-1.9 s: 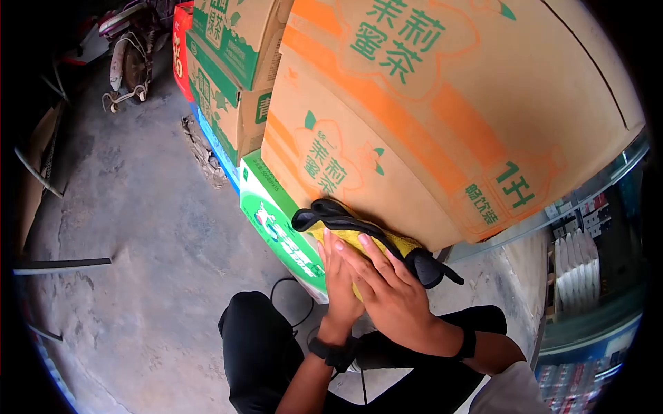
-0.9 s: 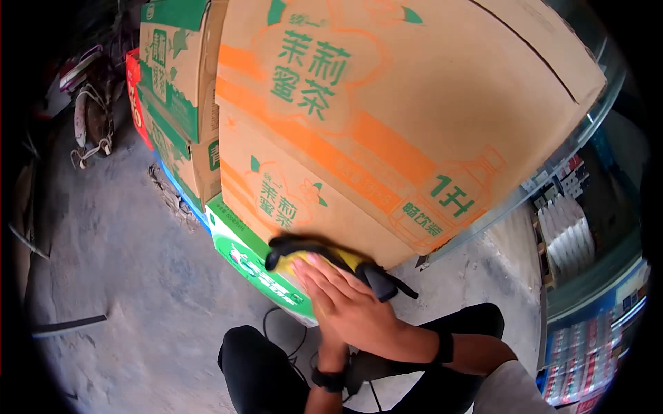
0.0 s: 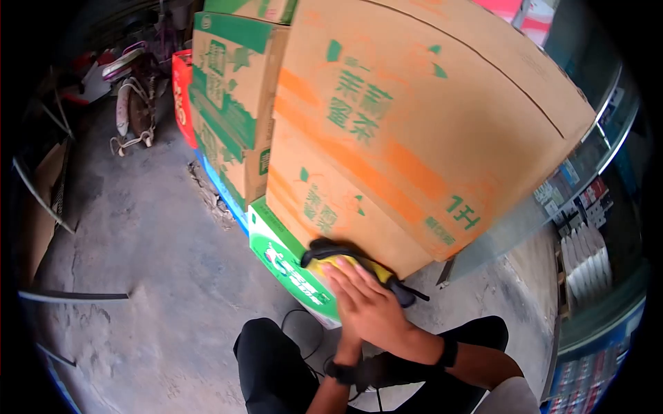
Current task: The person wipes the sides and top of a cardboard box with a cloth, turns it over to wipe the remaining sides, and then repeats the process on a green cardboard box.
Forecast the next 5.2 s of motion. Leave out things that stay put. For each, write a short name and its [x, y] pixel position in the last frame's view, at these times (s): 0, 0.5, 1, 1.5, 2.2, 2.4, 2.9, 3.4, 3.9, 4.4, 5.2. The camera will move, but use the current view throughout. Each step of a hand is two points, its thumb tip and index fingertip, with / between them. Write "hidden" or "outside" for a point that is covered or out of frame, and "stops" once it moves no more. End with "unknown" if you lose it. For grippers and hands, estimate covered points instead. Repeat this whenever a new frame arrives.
yellow and gray cloth with black trim: [354, 269] [332, 254] [321, 250] [323, 247] [320, 177] [299, 181] [292, 316] [279, 279] [341, 247] [356, 273] [358, 270]
right hand: [349, 302]/[334, 274] [327, 285]/[316, 262] [322, 280]/[311, 259] [313, 278]/[304, 254] [301, 214]/[294, 183] [274, 210]/[266, 191] [334, 320]/[317, 295] [306, 275]/[302, 271] [352, 275]/[335, 247] [365, 301]/[348, 277] [360, 304]/[351, 276]

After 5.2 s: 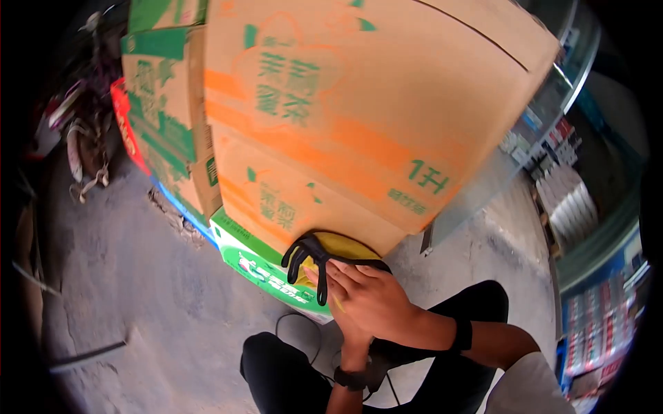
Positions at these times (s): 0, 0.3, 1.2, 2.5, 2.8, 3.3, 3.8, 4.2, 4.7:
yellow and gray cloth with black trim: [331, 261] [335, 261] [314, 280] [345, 269] [335, 266] [337, 254] [613, 90] [531, 90] [603, 157]
left hand: [358, 282]/[331, 264] [359, 288]/[333, 269] [346, 296]/[318, 282] [360, 271]/[342, 258] [355, 281]/[335, 266] [354, 285]/[331, 264] [589, 172]/[609, 115] [525, 158]/[532, 86] [624, 192]/[618, 149]
right hand: [343, 297]/[325, 270] [340, 293]/[324, 270] [332, 287]/[329, 268] [592, 269]/[594, 256] [567, 309]/[590, 294] [362, 300]/[337, 275] [601, 183]/[616, 137] [539, 144]/[542, 91] [599, 174]/[605, 146]

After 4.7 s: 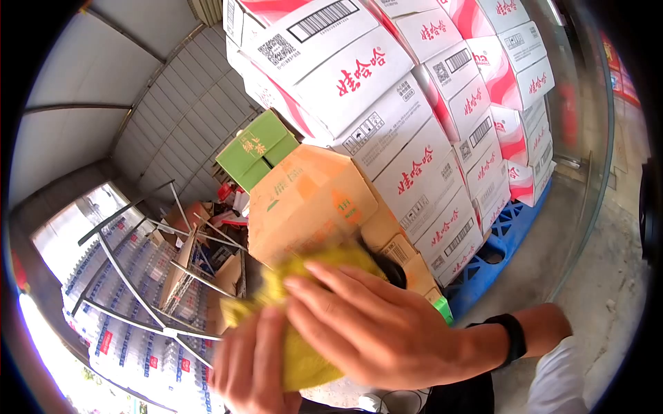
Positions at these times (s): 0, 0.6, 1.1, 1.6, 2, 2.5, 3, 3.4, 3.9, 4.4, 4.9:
yellow and gray cloth with black trim: [306, 310] [314, 211] [314, 217] [324, 200] [299, 227] [335, 289] [347, 274] [355, 307] [362, 284] [377, 298] [376, 305]
left hand: [269, 349]/[274, 308] [311, 248]/[313, 205] [321, 250]/[320, 207] [348, 233]/[339, 186] [325, 254]/[297, 214] [344, 317]/[332, 286] [359, 300]/[348, 268] [351, 330]/[348, 305] [365, 315]/[362, 287] [381, 326]/[383, 293] [372, 322]/[372, 300]
right hand: [324, 329]/[299, 298] [354, 224]/[331, 187] [354, 227]/[335, 195] [374, 213]/[346, 178] [330, 240]/[304, 210] [354, 301]/[338, 282] [370, 281]/[353, 267] [367, 318]/[357, 299] [382, 299]/[373, 280] [395, 310]/[390, 290] [390, 313]/[386, 296]

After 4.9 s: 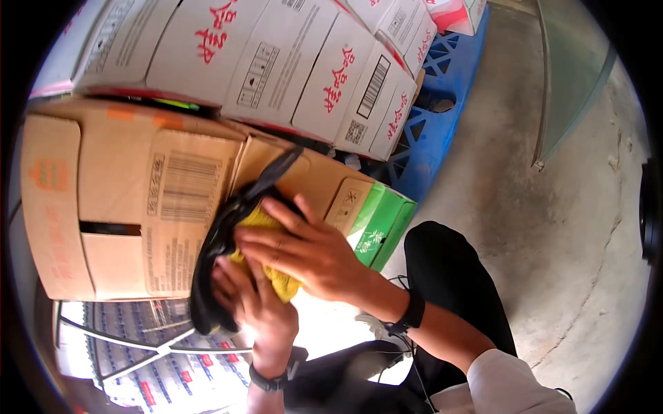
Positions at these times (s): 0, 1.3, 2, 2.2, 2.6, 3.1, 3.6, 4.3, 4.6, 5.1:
yellow and gray cloth with black trim: [249, 257] [297, 280] [304, 258] [338, 192] [315, 254] [311, 268] [318, 282] [312, 283] [306, 294] [295, 299]
left hand: [266, 279]/[243, 249] [307, 295]/[303, 270] [323, 288]/[303, 259] [349, 234]/[344, 187] [315, 280]/[323, 249] [306, 295]/[317, 266] [326, 306]/[323, 280] [320, 310]/[322, 285] [318, 312]/[319, 284] [310, 318]/[301, 295]
right hand: [273, 264]/[248, 242] [324, 276]/[300, 259] [316, 273]/[301, 257] [365, 205]/[352, 175] [339, 268]/[334, 245] [332, 287]/[329, 257] [334, 302]/[328, 272] [332, 307]/[324, 275] [342, 301]/[321, 272] [327, 305]/[303, 283]

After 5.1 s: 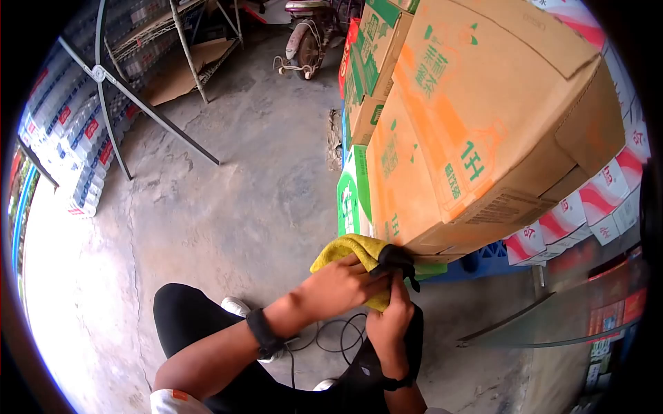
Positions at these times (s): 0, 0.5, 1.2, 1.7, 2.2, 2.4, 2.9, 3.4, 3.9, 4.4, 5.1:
yellow and gray cloth with black trim: [363, 264] [422, 66] [488, 97] [426, 195] [393, 226] [413, 201] [385, 232] [377, 219] [380, 216] [384, 213] [396, 193]
left hand: [362, 292]/[389, 275] [536, 146]/[571, 89] [476, 193]/[500, 102] [428, 259]/[427, 214] [403, 267]/[394, 227] [420, 250]/[417, 193] [403, 270]/[391, 233] [387, 253]/[381, 221] [403, 250]/[384, 217] [407, 244]/[390, 212] [421, 229]/[404, 192]
right hand: [381, 296]/[393, 268] [548, 199]/[551, 124] [529, 155]/[512, 86] [431, 244]/[425, 220] [394, 260]/[394, 238] [424, 234]/[428, 199] [392, 267]/[393, 240] [370, 247]/[375, 218] [373, 247]/[378, 217] [379, 247]/[382, 216] [391, 232]/[392, 192]

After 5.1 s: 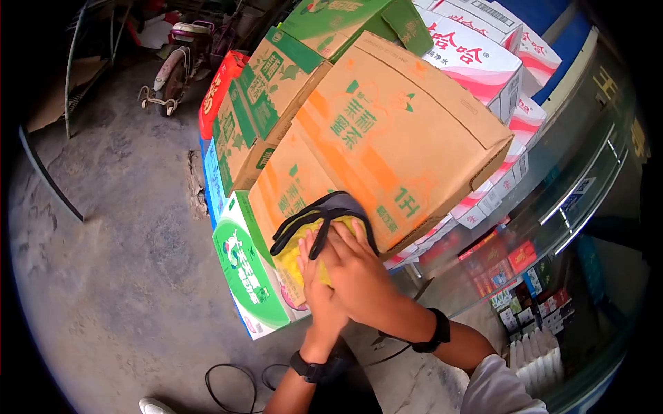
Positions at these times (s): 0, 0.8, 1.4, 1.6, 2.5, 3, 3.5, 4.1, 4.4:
yellow and gray cloth with black trim: [321, 236] [325, 247] [374, 214] [374, 223] [394, 227] [405, 219] [392, 215] [331, 246] [303, 177]
left hand: [348, 263]/[323, 234] [348, 279]/[323, 249] [385, 263]/[377, 212] [394, 267]/[383, 222] [401, 269]/[401, 224] [399, 259]/[405, 213] [392, 268]/[406, 203] [327, 292]/[334, 243] [298, 200]/[306, 170]
right hand: [330, 272]/[324, 237] [325, 285]/[318, 252] [389, 263]/[385, 232] [403, 261]/[394, 230] [422, 250]/[417, 226] [420, 239]/[425, 211] [427, 244]/[422, 207] [338, 280]/[335, 247] [287, 208]/[301, 171]

